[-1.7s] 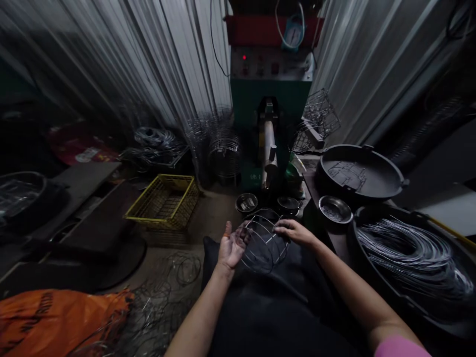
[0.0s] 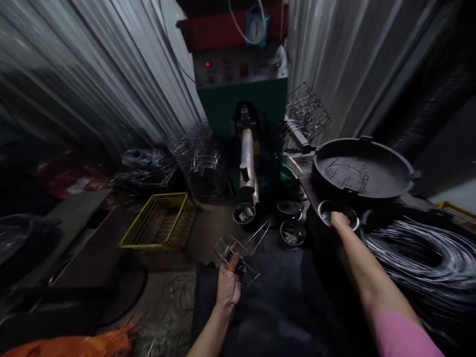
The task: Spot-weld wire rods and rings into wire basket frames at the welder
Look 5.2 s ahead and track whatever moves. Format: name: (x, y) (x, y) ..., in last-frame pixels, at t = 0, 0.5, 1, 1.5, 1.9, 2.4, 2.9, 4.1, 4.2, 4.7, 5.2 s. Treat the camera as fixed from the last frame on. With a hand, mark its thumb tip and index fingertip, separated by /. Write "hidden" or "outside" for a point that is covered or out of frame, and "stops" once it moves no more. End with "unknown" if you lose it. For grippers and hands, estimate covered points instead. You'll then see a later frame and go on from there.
round wire basket frame with handle: (239, 255) (236, 261) (234, 256) (236, 268) (241, 265) (238, 256) (238, 248) (233, 235) stops
short metal rod: hidden hidden hidden hidden (258, 231) (254, 227) (254, 221) (256, 209) (259, 206) (257, 208) hidden
left hand: (239, 256)/(236, 256) (231, 259)/(230, 252) (227, 257)/(227, 254) (230, 270)/(229, 261) (231, 269)/(232, 261) (229, 260)/(231, 251) (230, 250)/(231, 243) (230, 232)/(230, 226) stops

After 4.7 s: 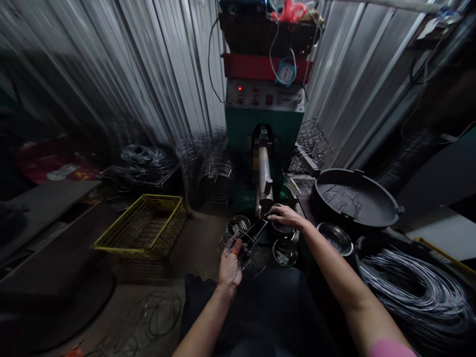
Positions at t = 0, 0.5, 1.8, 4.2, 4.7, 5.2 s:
round wire basket frame with handle: (245, 246) (243, 246) (236, 242) (158, 313) (215, 276) (228, 285)
left hand: (243, 239)/(240, 234) (242, 240)/(240, 234) (231, 245)/(231, 241) (124, 347)/outside (187, 307)/(192, 293) (202, 287)/(203, 275)
right hand: (266, 218)/(267, 216) (268, 218)/(269, 217) (286, 225)/(285, 223) (251, 266)/(252, 261) (238, 261)/(236, 252) (244, 260)/(240, 254)

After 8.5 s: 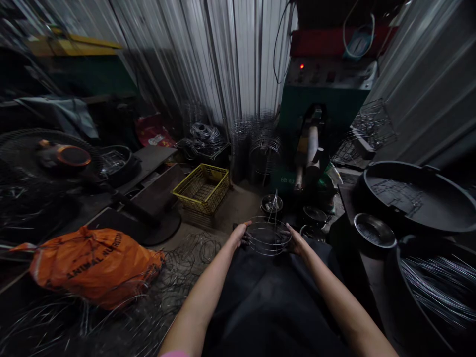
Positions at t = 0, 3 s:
round wire basket frame with handle: (268, 234) (275, 144)
left hand: (250, 221)/(252, 226) (282, 163)/(277, 152)
right hand: (287, 223)/(278, 231) (310, 224)/(301, 223)

